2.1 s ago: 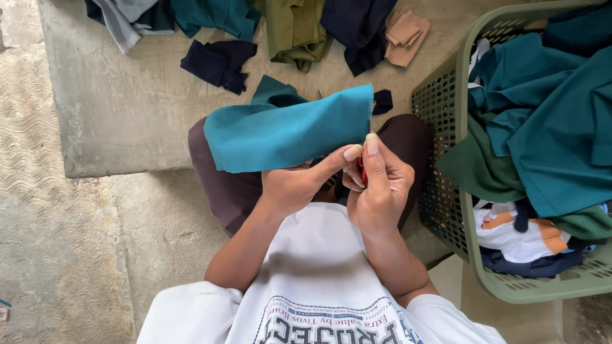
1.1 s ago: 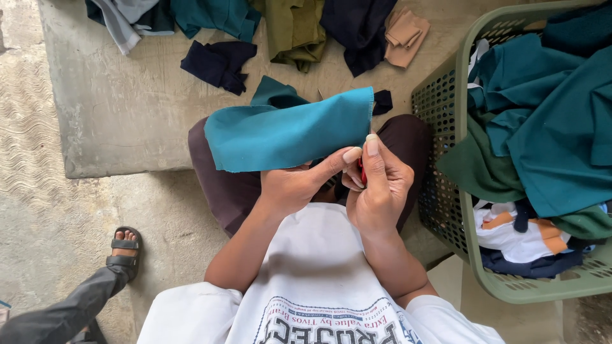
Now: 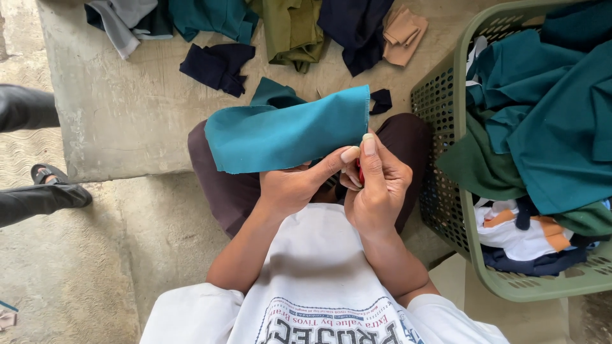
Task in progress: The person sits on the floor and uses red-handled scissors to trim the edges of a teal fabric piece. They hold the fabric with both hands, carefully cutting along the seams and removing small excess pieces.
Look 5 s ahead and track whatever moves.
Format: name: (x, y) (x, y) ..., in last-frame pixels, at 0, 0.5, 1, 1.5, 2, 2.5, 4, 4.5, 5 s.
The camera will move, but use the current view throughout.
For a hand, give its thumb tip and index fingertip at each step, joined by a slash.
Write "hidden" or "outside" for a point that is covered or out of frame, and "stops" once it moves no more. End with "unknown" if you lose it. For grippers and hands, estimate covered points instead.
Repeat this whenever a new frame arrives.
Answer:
right hand: (368, 147)/(361, 126) (368, 147)/(352, 139) (370, 145)/(365, 125) (372, 140)/(359, 128) (371, 140)/(366, 119) (370, 141)/(365, 122) (375, 163)/(350, 139) stops

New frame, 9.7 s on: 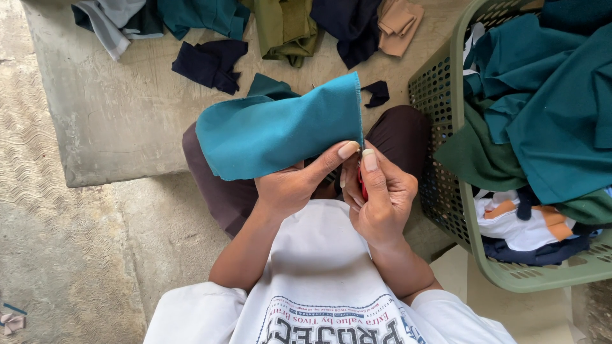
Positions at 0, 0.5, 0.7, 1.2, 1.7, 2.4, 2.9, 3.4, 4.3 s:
teal fabric piece with stitched edge: (280, 130) (280, 130) (282, 131) (284, 131) (285, 132) (286, 132) (287, 132) (288, 131) (289, 139)
small red-handled scissors: (361, 172) (362, 172) (361, 173) (362, 173) (363, 172) (364, 172) (365, 173) (366, 173) (373, 138)
left hand: (344, 157)/(341, 144) (344, 157)/(344, 150) (342, 157)/(343, 160) (346, 156)/(344, 157) (348, 159)/(347, 154) (348, 162)/(347, 155) (348, 161)/(348, 159) (349, 162)/(350, 160) (346, 180)/(346, 155)
right hand: (367, 160)/(350, 134) (370, 159)/(350, 134) (369, 159)/(349, 135) (372, 158)/(351, 133) (373, 159)/(351, 136) (376, 159)/(360, 131) (376, 157)/(362, 131) (378, 156)/(364, 128) (347, 131)/(351, 131)

